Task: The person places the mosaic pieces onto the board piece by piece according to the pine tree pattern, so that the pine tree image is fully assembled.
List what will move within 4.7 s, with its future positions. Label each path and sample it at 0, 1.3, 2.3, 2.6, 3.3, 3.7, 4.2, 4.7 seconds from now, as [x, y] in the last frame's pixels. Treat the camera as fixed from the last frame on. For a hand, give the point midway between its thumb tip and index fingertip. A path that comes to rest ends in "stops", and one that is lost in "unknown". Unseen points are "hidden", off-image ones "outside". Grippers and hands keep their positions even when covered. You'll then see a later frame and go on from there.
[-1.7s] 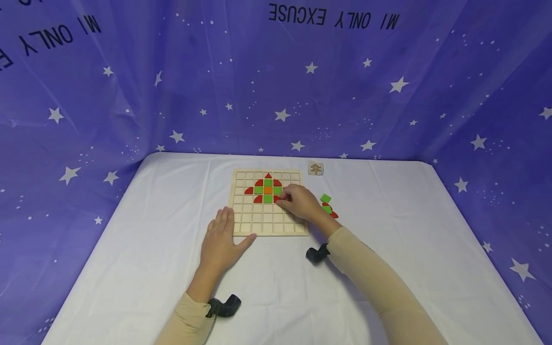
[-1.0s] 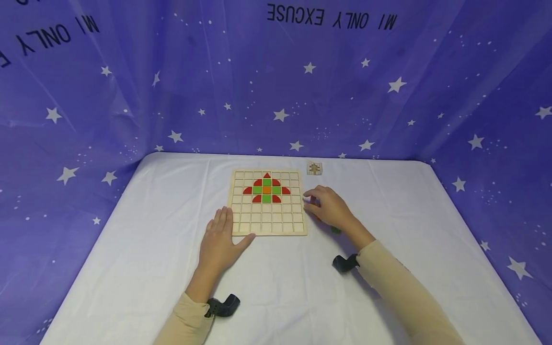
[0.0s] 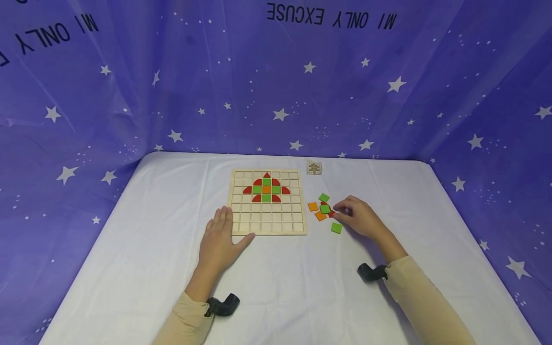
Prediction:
red quarter-circle tile: [332, 215] [338, 211] [336, 205] [310, 202] [251, 207] [247, 208] stops
right hand: [333, 213] [339, 213] [334, 208] [308, 204] [247, 209] stops

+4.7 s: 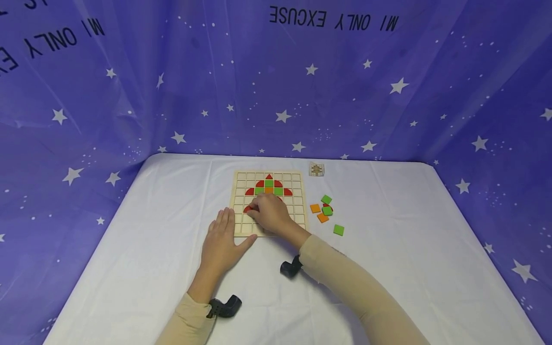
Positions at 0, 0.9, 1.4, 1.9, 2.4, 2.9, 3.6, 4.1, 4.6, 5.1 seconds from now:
green square tile: [338, 229] [338, 229] [338, 229] [338, 229] [337, 229] [310, 217] [267, 210] [261, 210] stops
right hand: [247, 212] [265, 212] [325, 223] [338, 229] [334, 232] [306, 220] [263, 214] [257, 213] stops

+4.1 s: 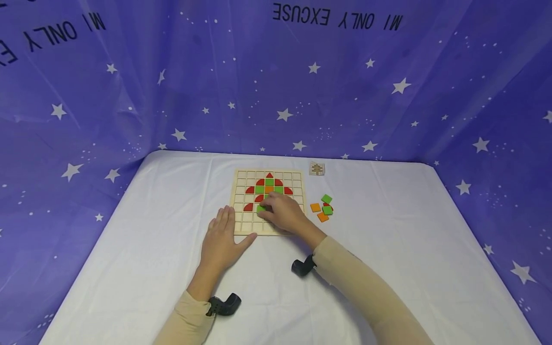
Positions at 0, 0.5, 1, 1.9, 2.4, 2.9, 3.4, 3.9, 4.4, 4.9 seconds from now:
orange square tile: [323, 217] [323, 217] [323, 217] [323, 217] [323, 217] [323, 217] [323, 218] [325, 220] [298, 211] [272, 210]
right hand: [257, 212] [254, 211] [254, 210] [254, 212] [268, 210] [308, 215] [320, 219] [322, 222] [294, 213] [268, 213]

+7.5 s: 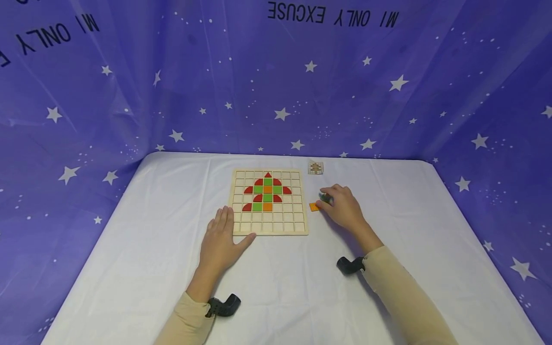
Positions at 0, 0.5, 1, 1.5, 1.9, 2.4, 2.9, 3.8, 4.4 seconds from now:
green square tile: [325, 197] [326, 196] [327, 196] [328, 194] [329, 193] [332, 191] [319, 191] [278, 209] [278, 207]
right hand: [317, 198] [326, 198] [330, 195] [328, 194] [329, 193] [333, 193] [318, 193] [277, 212] [277, 211]

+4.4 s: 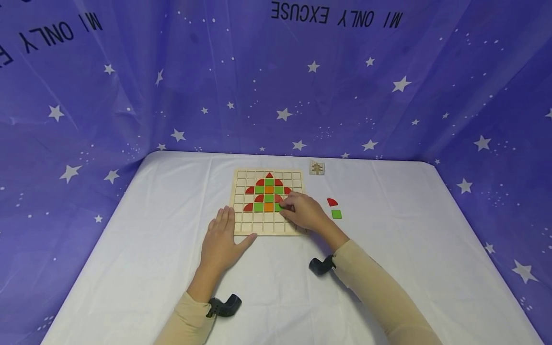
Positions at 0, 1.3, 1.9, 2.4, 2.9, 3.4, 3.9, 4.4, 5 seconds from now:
red quarter-circle tile: [332, 202] [335, 197] [330, 194] [295, 201] [289, 206] stops
right hand: [278, 211] [331, 198] [324, 197] [291, 204] [283, 208] [284, 210] [284, 209] [288, 208] [331, 212]

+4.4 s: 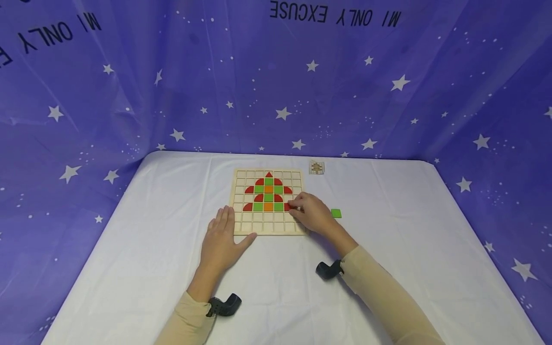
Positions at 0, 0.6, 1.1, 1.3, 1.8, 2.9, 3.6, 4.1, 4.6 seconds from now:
green square tile: [336, 213] [336, 213] [335, 215] [333, 217] [297, 212] [269, 215] stops
right hand: [287, 208] [330, 211] [335, 219] [333, 219] [297, 216] [267, 219] [267, 220] [280, 216] [312, 210]

